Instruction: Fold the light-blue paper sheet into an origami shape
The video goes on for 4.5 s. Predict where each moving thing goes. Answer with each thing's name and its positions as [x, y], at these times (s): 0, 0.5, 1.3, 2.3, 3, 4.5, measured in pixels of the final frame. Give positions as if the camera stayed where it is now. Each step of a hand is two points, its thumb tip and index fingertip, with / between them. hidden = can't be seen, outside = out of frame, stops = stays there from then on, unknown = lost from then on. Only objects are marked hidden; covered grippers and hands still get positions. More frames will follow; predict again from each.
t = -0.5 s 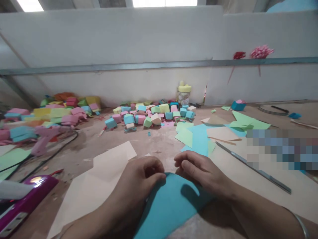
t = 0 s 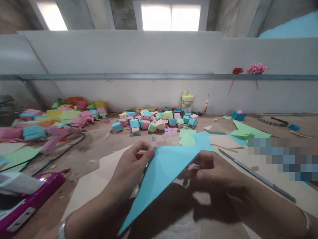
light-blue square paper sheet: [161, 171] [182, 172] [180, 168] [168, 185] [169, 185] [176, 186]
left hand: [156, 148]/[152, 155] [173, 168]/[170, 154] [160, 152]/[161, 160] [170, 178]/[171, 175] [167, 170]/[169, 178] [163, 174]/[163, 176]
right hand: [194, 177]/[184, 165] [195, 154]/[197, 154] [199, 163]/[196, 159] [199, 176]/[184, 156] [192, 170]/[191, 175] [193, 161]/[196, 170]

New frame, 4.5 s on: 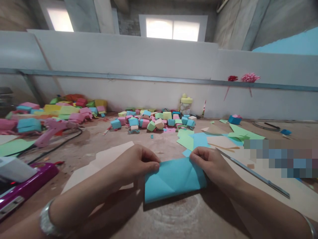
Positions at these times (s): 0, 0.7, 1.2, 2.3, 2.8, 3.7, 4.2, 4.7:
light-blue square paper sheet: [174, 179] [174, 185] [177, 184] hidden [174, 184] [181, 177] [188, 174] [175, 177]
left hand: [162, 167]/[161, 169] [162, 174]/[160, 171] [170, 179]/[168, 176] unknown
right hand: [191, 155]/[193, 164] [190, 164]/[191, 170] [186, 164]/[190, 167] unknown

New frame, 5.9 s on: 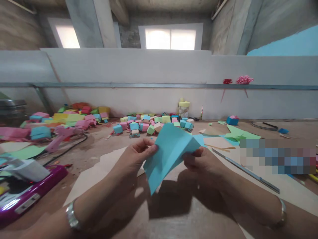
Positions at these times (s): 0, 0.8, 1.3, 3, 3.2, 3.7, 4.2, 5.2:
light-blue square paper sheet: [169, 151] [155, 194] [164, 194] [162, 204] [162, 204] [167, 189] [170, 188] [177, 187]
left hand: [159, 145]/[154, 150] [123, 232]/[136, 215] unknown
right hand: [181, 157]/[189, 163] [188, 193]/[179, 204] [178, 186]/[189, 193] [176, 177]/[179, 185] [178, 175]/[181, 183] [184, 170]/[184, 176] [185, 170]/[185, 177] [178, 171]/[183, 172]

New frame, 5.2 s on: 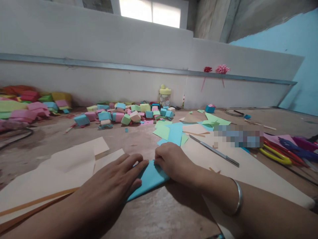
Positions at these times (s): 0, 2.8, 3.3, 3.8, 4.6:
light-blue square paper sheet: [149, 178] [153, 171] [145, 174] [138, 176] [139, 165]
left hand: [132, 179]/[148, 169] [152, 183]/[150, 171] unknown

